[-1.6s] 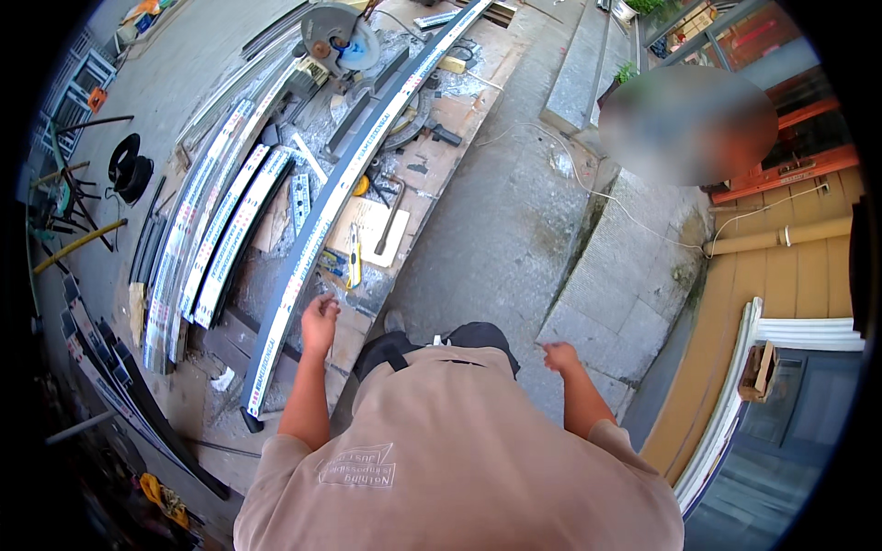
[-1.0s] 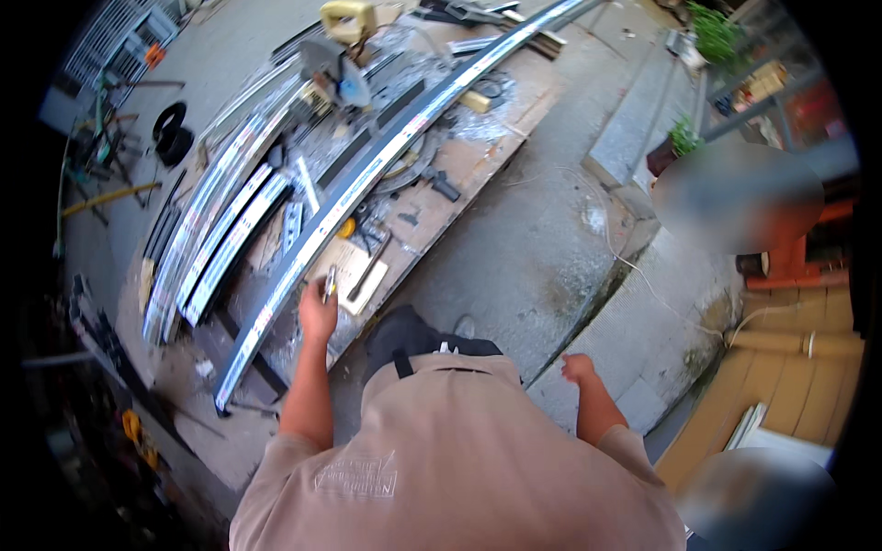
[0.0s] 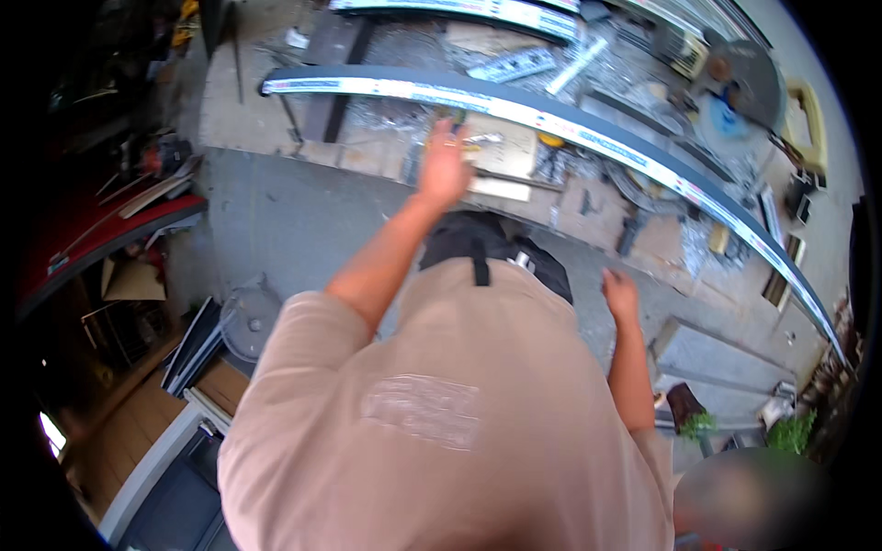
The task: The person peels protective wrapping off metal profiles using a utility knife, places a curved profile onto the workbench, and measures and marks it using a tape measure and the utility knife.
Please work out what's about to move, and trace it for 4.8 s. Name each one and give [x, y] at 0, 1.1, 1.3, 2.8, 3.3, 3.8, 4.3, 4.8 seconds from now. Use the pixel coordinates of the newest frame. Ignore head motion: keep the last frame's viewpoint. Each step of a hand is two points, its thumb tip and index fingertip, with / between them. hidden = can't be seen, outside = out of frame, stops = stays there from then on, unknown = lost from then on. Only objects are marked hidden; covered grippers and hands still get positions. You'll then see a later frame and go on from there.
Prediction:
yellow utility knife: [473, 143] [475, 153] [479, 164] [264, 117] [276, 116] [275, 117] [280, 111] [274, 106]
left hand: [467, 163]/[467, 129] [309, 183]/[309, 179] [281, 132]/[282, 129] [294, 95]/[301, 93] [292, 97]/[299, 93] [293, 91]/[299, 88] stops
right hand: [604, 276]/[607, 281] [497, 146]/[499, 167] [507, 148]/[500, 162] [278, 107]/[289, 117] [288, 103]/[302, 111] [287, 105]/[300, 112] [290, 96]/[305, 103] [283, 92]/[298, 99]

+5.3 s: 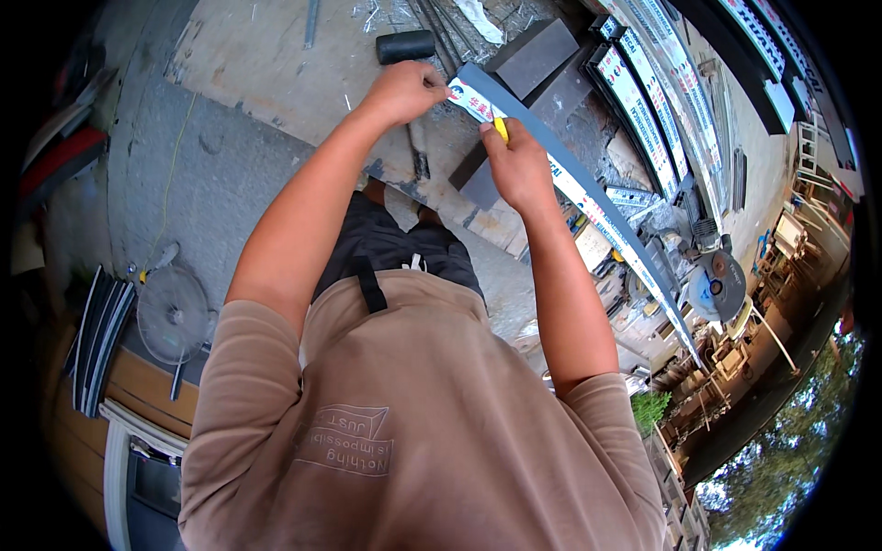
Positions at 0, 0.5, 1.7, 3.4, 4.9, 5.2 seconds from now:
yellow utility knife: [499, 129] [498, 138] [470, 147] [438, 112] [491, 206] [500, 217]
small scrap of protective film: hidden hidden hidden [420, 83] [393, 92] [400, 93]
left hand: [448, 94]/[440, 90] [447, 93]/[435, 87] [452, 95]/[437, 72] [433, 82]/[427, 79] [432, 91]/[395, 91] [430, 87]/[402, 88]
right hand: [486, 128]/[499, 134] [492, 148]/[507, 131] [465, 152]/[458, 159] [431, 123]/[429, 126] [484, 211]/[476, 212] [495, 220]/[486, 221]

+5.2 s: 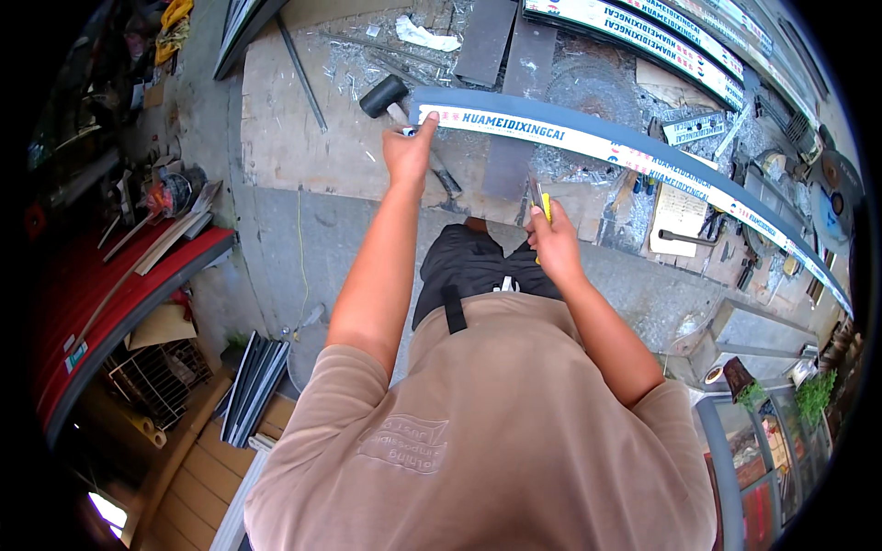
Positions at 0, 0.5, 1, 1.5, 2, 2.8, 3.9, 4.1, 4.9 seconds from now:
yellow utility knife: [544, 205] [591, 218] [646, 242] [639, 276] [657, 278] [710, 288] [724, 256] [759, 277] [759, 277]
small scrap of protective film: [408, 132] [403, 135] [423, 153] [444, 172] [465, 192] [558, 264] hidden hidden hidden
left hand: [427, 116]/[412, 127] [417, 122]/[418, 130] [404, 125]/[396, 136] [397, 101]/[404, 113] [467, 189]/[468, 179] [558, 260]/[558, 255] [670, 223]/[665, 212] [684, 230]/[679, 208] [689, 196]/[674, 165]
right hand: [536, 210]/[534, 215] [582, 218]/[578, 224] [636, 241]/[631, 244] [632, 274]/[626, 281] [654, 281]/[647, 285] [708, 290]/[710, 289] [721, 271]/[726, 255] [750, 295]/[753, 281] [818, 403]/[827, 392]

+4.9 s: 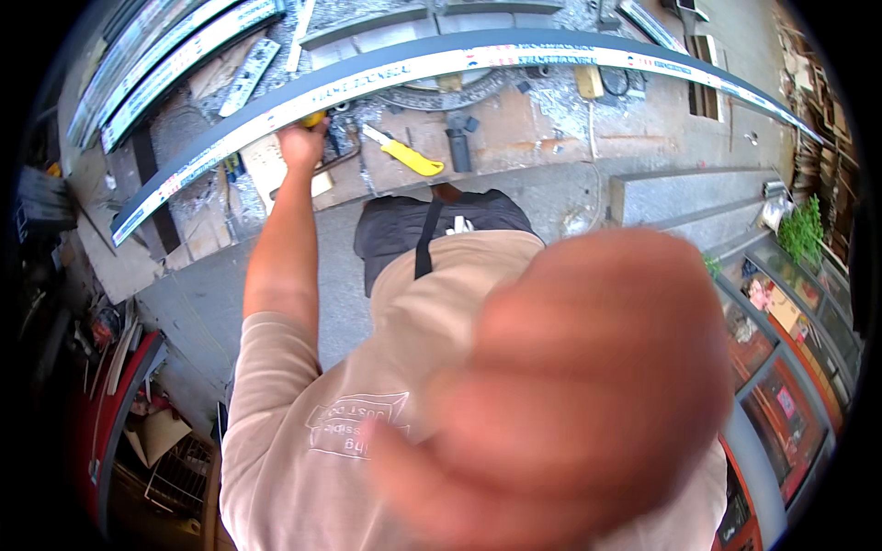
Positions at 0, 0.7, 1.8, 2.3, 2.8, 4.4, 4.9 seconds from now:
long gray metal profile with printed white film: [386, 69] [386, 69] [284, 79] [396, 45] [453, 29] [502, 16] [502, 16]
yellow tape measure: [313, 120] [327, 187] [432, 121] [399, 155] [414, 149] [436, 177] [495, 187]
left hand: [330, 119]/[297, 107] [364, 187]/[314, 168] [261, 118]/[262, 91] [163, 175]/[153, 145] [273, 122]/[264, 74] unknown
right hand: [417, 407]/[373, 370] [384, 221]/[366, 170] [426, 144]/[444, 119] [391, 190]/[406, 154] [404, 184]/[419, 153] [420, 207]/[418, 161] [470, 208]/[471, 169]

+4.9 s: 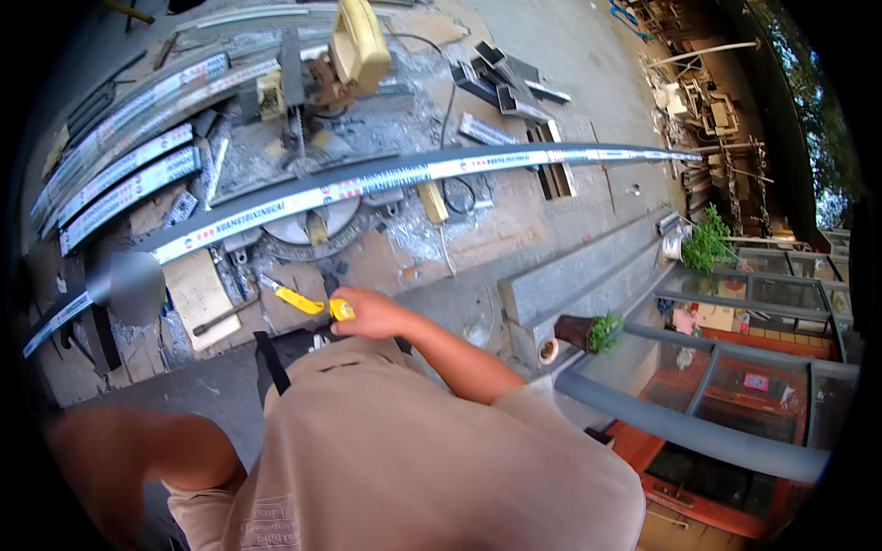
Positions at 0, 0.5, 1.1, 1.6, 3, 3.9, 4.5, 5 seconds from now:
yellow tape measure: [340, 310] [341, 305] [317, 303] [374, 271] [275, 266] [241, 268] [245, 263] [277, 230]
right hand: [335, 330]/[335, 300] [332, 330]/[328, 297] [315, 332]/[301, 261] [369, 282]/[377, 277] [275, 252]/[293, 251] [231, 255]/[249, 255] [229, 252]/[248, 252] [249, 225]/[275, 214]

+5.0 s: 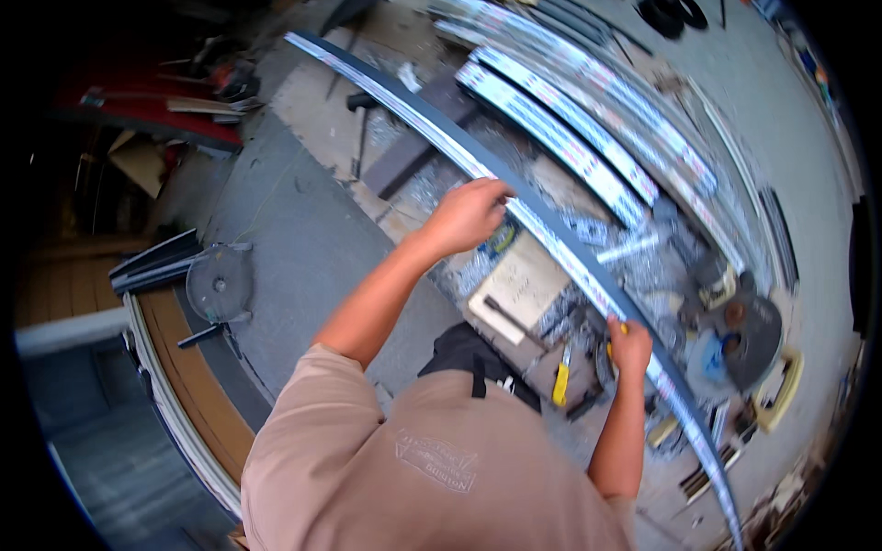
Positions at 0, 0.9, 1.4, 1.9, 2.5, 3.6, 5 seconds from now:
long gray metal profile with printed white film: [606, 296] [606, 296] [606, 296] [606, 296] [606, 296] [586, 300] [598, 307]
yellow tape measure: [616, 344] [625, 354] [618, 353] [619, 356] [625, 351] [635, 355] [660, 403]
left hand: [497, 212]/[509, 196] outside [578, 411]/[598, 402] [593, 279]/[596, 269] [609, 263]/[606, 256] [554, 276]/[586, 248] [570, 282]/[599, 252]
right hand: [611, 318]/[625, 331] [623, 329]/[638, 338] [626, 331]/[637, 339] [627, 332]/[638, 342] [625, 335]/[638, 346] [627, 346]/[637, 361] [665, 384]/[670, 398]

